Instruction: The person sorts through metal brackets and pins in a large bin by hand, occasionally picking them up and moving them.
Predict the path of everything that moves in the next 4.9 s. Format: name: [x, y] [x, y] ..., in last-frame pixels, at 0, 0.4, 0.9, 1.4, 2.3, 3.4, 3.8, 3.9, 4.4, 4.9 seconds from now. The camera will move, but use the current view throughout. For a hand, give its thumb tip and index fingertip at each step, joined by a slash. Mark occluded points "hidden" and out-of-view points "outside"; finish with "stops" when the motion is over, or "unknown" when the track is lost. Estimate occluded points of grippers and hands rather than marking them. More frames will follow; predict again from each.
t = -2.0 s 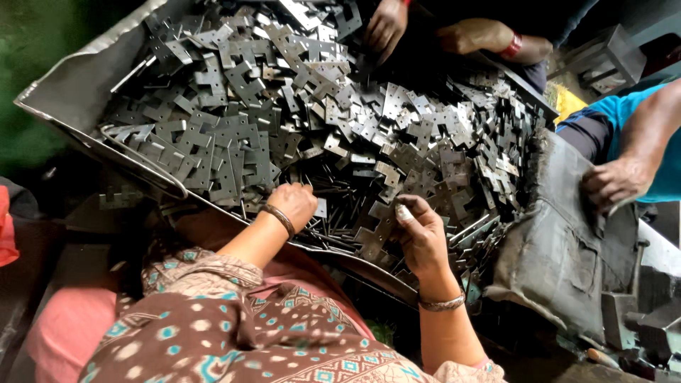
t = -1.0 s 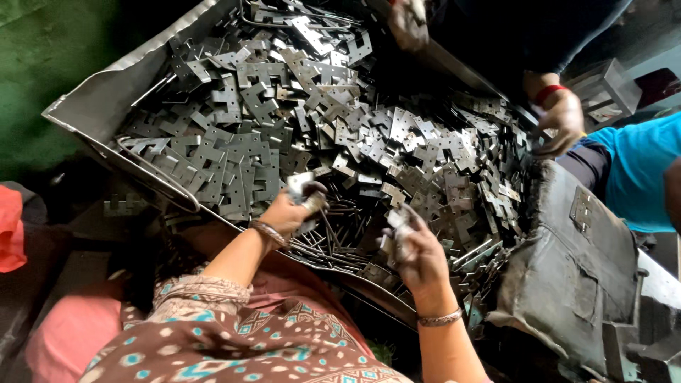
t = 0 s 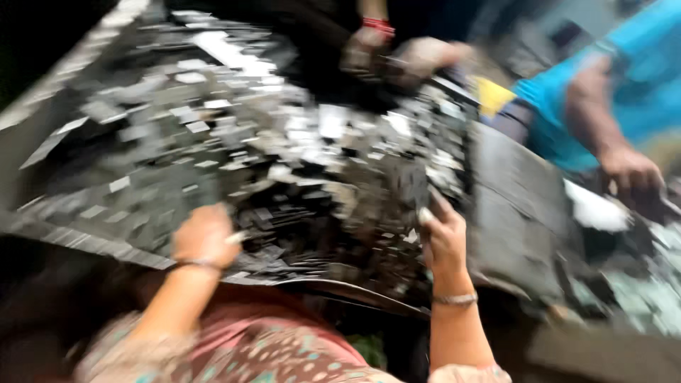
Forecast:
dark notched hinge plate: [419, 191] [513, 216] [527, 237] hidden hidden hidden hidden hidden hidden hidden
silver notched hinge plate: [417, 188] [512, 212] [525, 235] hidden hidden hidden hidden hidden hidden hidden
dark notched hinge plate: hidden hidden hidden [321, 264] [402, 215] [294, 221] [486, 187] [536, 205] hidden hidden
silver notched hinge plate: hidden hidden [213, 221] [196, 222] [265, 222] [283, 223] [481, 184] [533, 201] hidden hidden
silver notched hinge plate: hidden hidden hidden hidden hidden hidden [208, 208] [208, 208] [267, 225] [184, 209]
left hand: [232, 233]/[221, 224] [213, 248]/[200, 227] [200, 210]/[204, 204] [191, 229]/[191, 182] [261, 220]/[259, 216] [292, 245]/[281, 216] [225, 249]/[205, 221] [229, 246]/[213, 219] [251, 229]/[259, 210] [202, 201]/[201, 182]
right hand: [422, 214]/[426, 190] [509, 232]/[523, 213] [334, 267]/[317, 253] [329, 262]/[325, 257] [423, 203]/[422, 192] [311, 244]/[301, 215] [484, 207]/[495, 186] [530, 222]/[544, 201] [464, 206]/[474, 191] [314, 243]/[293, 215]

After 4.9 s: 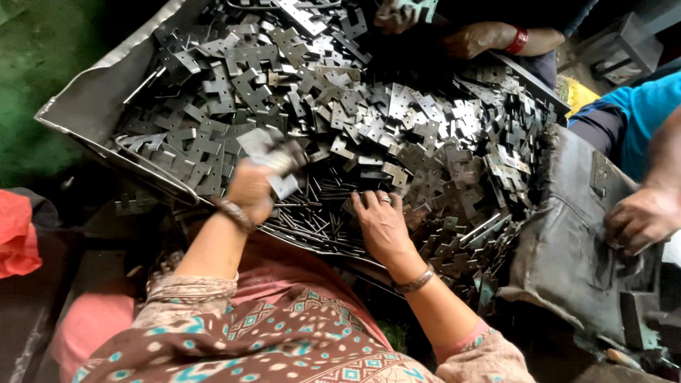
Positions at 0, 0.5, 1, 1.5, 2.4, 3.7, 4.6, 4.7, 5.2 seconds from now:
silver notched hinge plate: [266, 162] [316, 207] [285, 189] [338, 227] [592, 249] [577, 259] hidden hidden hidden
dark notched hinge plate: hidden [382, 221] [374, 204] [342, 229] [595, 253] [581, 260] hidden hidden hidden
silver notched hinge plate: hidden hidden hidden hidden hidden [315, 193] [308, 191] [312, 207] [417, 210]
dark notched hinge plate: hidden hidden hidden hidden hidden hidden [400, 203] [390, 201] [426, 212]
left hand: [281, 158]/[283, 140] [300, 206]/[304, 202] [294, 175]/[296, 167] [323, 197]/[347, 202] [276, 192]/[277, 182] [319, 187]/[326, 158] [324, 184]/[332, 169] [324, 185]/[334, 176] [356, 219]/[359, 191]
right hand: [371, 221]/[356, 190] [407, 234]/[397, 219] [384, 219]/[382, 199] [346, 254]/[341, 220] [588, 260]/[600, 248] [380, 236]/[375, 224] [415, 219]/[417, 198] [404, 219]/[405, 199] [430, 225]/[432, 199]

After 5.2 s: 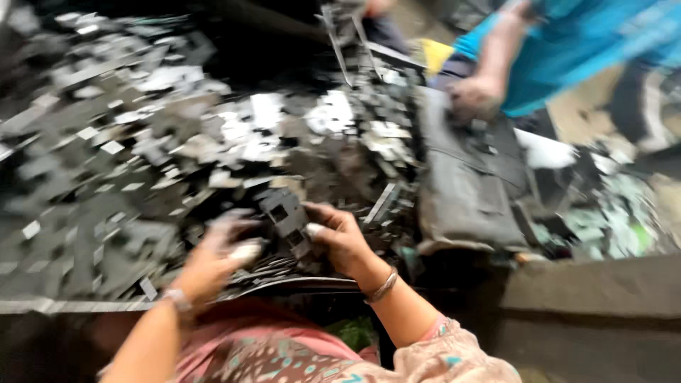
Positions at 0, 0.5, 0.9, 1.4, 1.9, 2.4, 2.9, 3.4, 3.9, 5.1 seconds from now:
silver notched hinge plate: [281, 223] [489, 188] [449, 214] [449, 214] [449, 214] hidden hidden hidden hidden hidden
dark notched hinge plate: [293, 220] [492, 188] [457, 211] [457, 211] [457, 211] hidden hidden hidden hidden hidden
silver notched hinge plate: hidden hidden [172, 235] [152, 219] [223, 239] [223, 258] [408, 168] [457, 196] [457, 196] hidden
dark notched hinge plate: hidden hidden hidden hidden [291, 203] [233, 262] [413, 169] [464, 196] [464, 196] hidden
left hand: [247, 249]/[241, 219] [187, 250]/[173, 229] [173, 236]/[172, 231] [180, 231]/[179, 210] [218, 250]/[220, 241] [222, 239]/[232, 229] [190, 255]/[150, 232] [164, 248]/[159, 243] [175, 252]/[173, 239] [228, 247]/[233, 239]
right hand: [313, 226]/[306, 200] [487, 209]/[494, 188] [303, 201]/[308, 177] [267, 203]/[270, 191] [322, 194]/[319, 184] [243, 263]/[229, 222] [409, 186]/[412, 157] [424, 183]/[431, 161] [277, 212]/[275, 198] [331, 201]/[327, 193]

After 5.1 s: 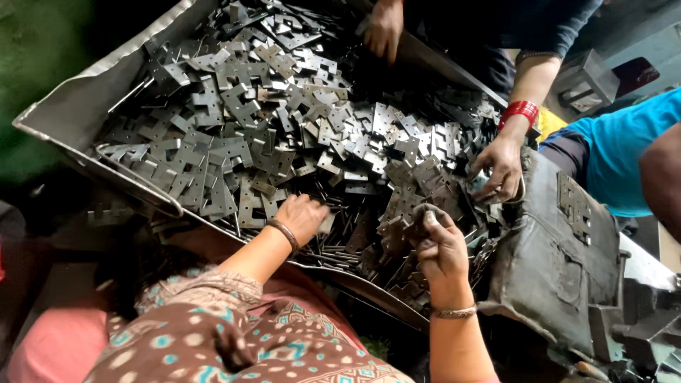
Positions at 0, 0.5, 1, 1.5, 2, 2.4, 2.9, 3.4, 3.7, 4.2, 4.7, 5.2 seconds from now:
silver notched hinge plate: [326, 221] [305, 206] [355, 238] [592, 252] [563, 276] [563, 276] [563, 276] hidden hidden hidden hidden hidden
dark notched hinge plate: [404, 229] [404, 232] [361, 243] [598, 256] [576, 280] [576, 280] [576, 280] hidden hidden hidden hidden hidden
silver notched hinge plate: hidden hidden hidden hidden hidden [302, 167] [344, 210] [344, 207] [304, 170] [323, 225] [337, 217] [329, 228]
dark notched hinge plate: hidden hidden hidden hidden hidden hidden hidden hidden hidden [335, 229] [343, 222] [347, 216]
left hand: [315, 220]/[320, 215] [323, 203]/[330, 191] [352, 222]/[364, 227] [296, 177]/[280, 153] [277, 170]/[266, 155] [299, 164]/[305, 154] [330, 208]/[332, 204] [330, 204]/[330, 201] [307, 179]/[313, 168] [329, 219]/[338, 218] [327, 199]/[347, 208] [287, 196]/[342, 194]
right hand: [428, 218]/[425, 209] [411, 226]/[411, 200] [364, 252]/[364, 209] [578, 270]/[598, 242] [468, 226]/[485, 208] [391, 202]/[408, 173] [398, 207]/[412, 192] [384, 210]/[388, 186] [370, 229]/[367, 193] [343, 232]/[343, 200] [363, 258]/[342, 219] [359, 245]/[349, 216]

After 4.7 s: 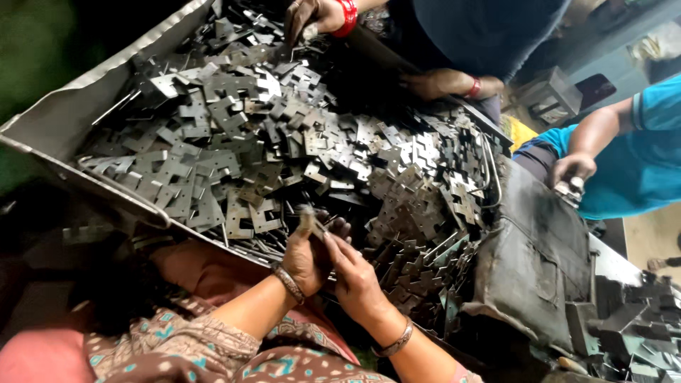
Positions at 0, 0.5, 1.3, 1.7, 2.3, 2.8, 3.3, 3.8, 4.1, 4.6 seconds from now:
silver notched hinge plate: [321, 232] [314, 243] [309, 255] [372, 251] [547, 269] [550, 296] [550, 296] hidden hidden hidden
dark notched hinge plate: [328, 236] [331, 231] [318, 246] [379, 249] [551, 271] [560, 298] [560, 298] hidden hidden hidden
dark notched hinge plate: hidden hidden hidden hidden hidden hidden [422, 222] [418, 221] [395, 223] [386, 231]
left hand: [312, 214]/[331, 223] [272, 212]/[326, 209] [286, 219]/[321, 217] [344, 256]/[340, 228] [260, 223]/[240, 185] [268, 230]/[252, 193] [276, 189]/[285, 175] [300, 250]/[302, 244] [292, 255]/[294, 255] [279, 276]/[284, 266]
right hand: [347, 272]/[326, 234] [344, 260]/[334, 231] [328, 249]/[330, 225] [387, 259]/[386, 230] [530, 270]/[540, 255] [396, 236]/[409, 210] [450, 233]/[450, 223] [423, 248]/[434, 221] [398, 247]/[406, 222] [393, 256]/[396, 231]

